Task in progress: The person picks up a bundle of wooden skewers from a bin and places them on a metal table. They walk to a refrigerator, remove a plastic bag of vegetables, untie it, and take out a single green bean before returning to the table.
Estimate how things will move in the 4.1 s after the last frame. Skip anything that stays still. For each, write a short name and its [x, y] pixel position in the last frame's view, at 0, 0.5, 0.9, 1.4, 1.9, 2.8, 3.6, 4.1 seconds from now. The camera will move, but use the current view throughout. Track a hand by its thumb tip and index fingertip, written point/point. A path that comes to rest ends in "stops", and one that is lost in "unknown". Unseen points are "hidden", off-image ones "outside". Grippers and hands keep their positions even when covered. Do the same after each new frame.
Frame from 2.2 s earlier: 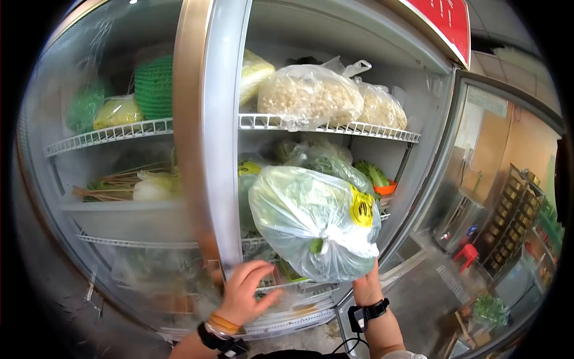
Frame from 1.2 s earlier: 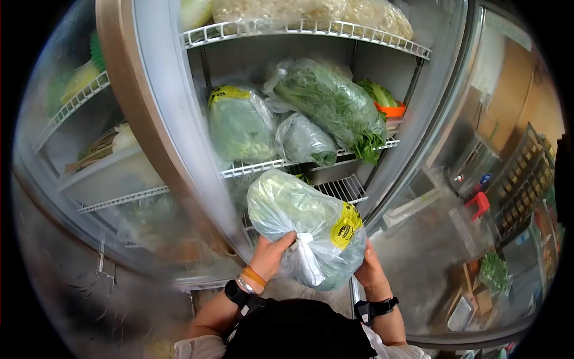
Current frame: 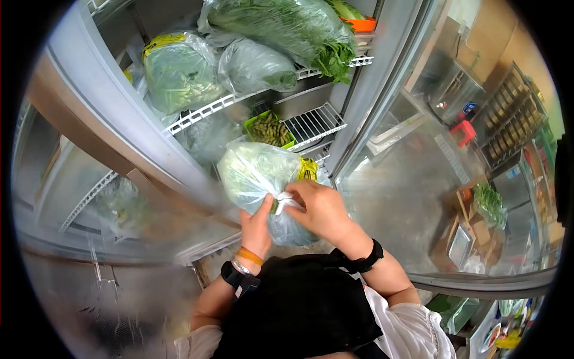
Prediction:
knotted plastic bag of greens with yellow logo: [269, 184] [308, 246] [308, 245] [297, 251] [293, 235] [353, 234] [376, 228] [329, 247]
left hand: [270, 198]/[264, 186] [285, 227]/[284, 216] [296, 227]/[296, 224] [286, 236]/[283, 236] [244, 220]/[247, 218] [302, 259]/[307, 249] [328, 228]/[332, 232] [323, 230]/[324, 230]
right hand: [293, 204]/[291, 192] [301, 216]/[294, 211] [314, 221]/[314, 211] [308, 229]/[311, 210] [341, 219]/[346, 212] [417, 267]/[417, 271] [437, 245]/[419, 244] [329, 209]/[330, 196]

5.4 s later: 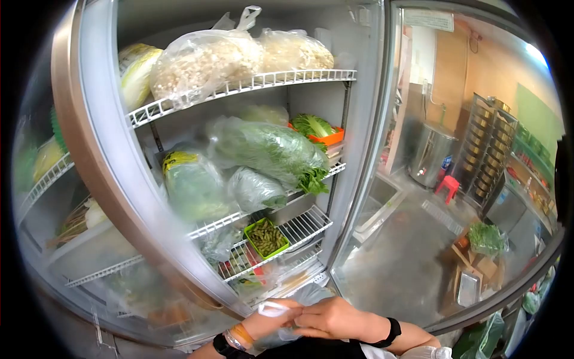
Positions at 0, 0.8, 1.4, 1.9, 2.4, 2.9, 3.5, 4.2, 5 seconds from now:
knotted plastic bag of greens with yellow logo: [300, 314] [308, 324] [278, 320] [281, 328] [281, 332] [285, 335] [299, 329] [207, 163] [212, 178]
left hand: [296, 311]/[301, 310] [291, 314]/[292, 306] [283, 334]/[282, 329] [267, 334]/[281, 334] [279, 337]/[283, 327] [281, 334]/[283, 330] [281, 340]/[286, 334] [208, 274]/[212, 264] [170, 254]/[179, 246]
right hand: [304, 326]/[298, 311] [303, 318]/[288, 298] [294, 322]/[293, 315] [303, 310]/[312, 310] [291, 337]/[293, 328] [289, 325]/[280, 315] [303, 332]/[296, 322] [208, 130]/[214, 123] [264, 246]/[262, 243]

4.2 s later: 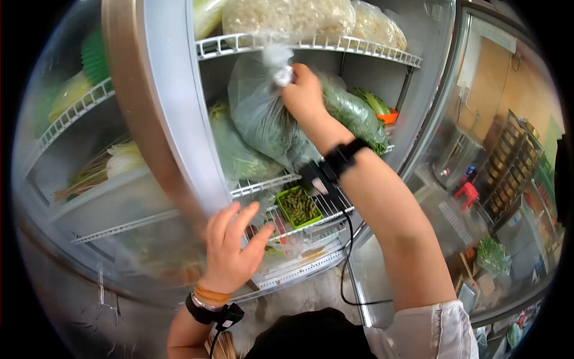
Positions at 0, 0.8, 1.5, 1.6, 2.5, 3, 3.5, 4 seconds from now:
knotted plastic bag of greens with yellow logo: [267, 117] [269, 134] stops
green bean pod: hidden hidden hidden [297, 214] [297, 268] [302, 273] [303, 274] [301, 285]
left hand: [257, 240]/[267, 229] [211, 214]/[225, 206] [210, 215]/[225, 209] [210, 216]/[226, 209] [296, 274]/[294, 262] [291, 273]/[293, 269] outside/[337, 356] [294, 295]/[295, 284]
right hand: [276, 82]/[281, 76] [305, 216]/[304, 211] [297, 212]/[297, 208] [297, 211]/[296, 209] [303, 271]/[302, 266] [311, 277]/[311, 275] [311, 280]/[311, 277] [307, 292]/[306, 286]

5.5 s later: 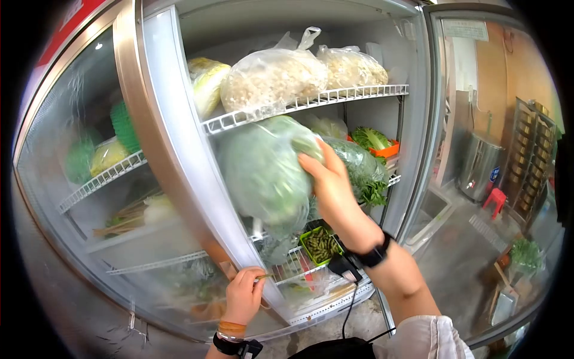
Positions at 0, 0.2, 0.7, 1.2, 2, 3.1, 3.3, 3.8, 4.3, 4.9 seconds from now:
clear bag of leafy greens with yellow label: [269, 172] [331, 227] [388, 306] [384, 304] [386, 350] outside hidden hidden outside outside
green bean pod: [264, 276] [276, 285] [292, 248] [305, 216] [399, 294] hidden hidden hidden hidden hidden
glass refrigerator door: [484, 193] [484, 193] [484, 193] [484, 193] [484, 193] [484, 193] [466, 186] [373, 196] [319, 280] [424, 330]
left hand: [264, 282]/[262, 276] [276, 289]/[275, 283] [310, 206]/[310, 204] [303, 218]/[302, 215] [398, 297]/[404, 292] unknown
right hand: [305, 159]/[305, 142] [410, 244]/[401, 229] [450, 291]/[437, 284] [441, 289]/[431, 278] outside/[422, 350] unknown

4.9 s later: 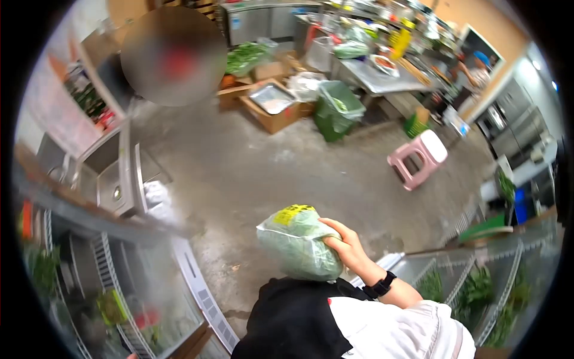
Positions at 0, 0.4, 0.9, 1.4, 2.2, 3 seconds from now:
clear bag of leafy greens with yellow label: [300, 242] [352, 218] [398, 199] [373, 83] [366, 64] [366, 64]
left hand: outside/[133, 358] [307, 200]/[308, 198] [381, 148]/[381, 148] [392, 90]/[392, 90] [416, 126]/[416, 126] [406, 119]/[406, 122]
right hand: [335, 236]/[328, 216] [417, 212]/[412, 202] [444, 168]/[442, 164] [415, 78]/[412, 81] [491, 168]/[489, 169] [432, 155]/[428, 161]

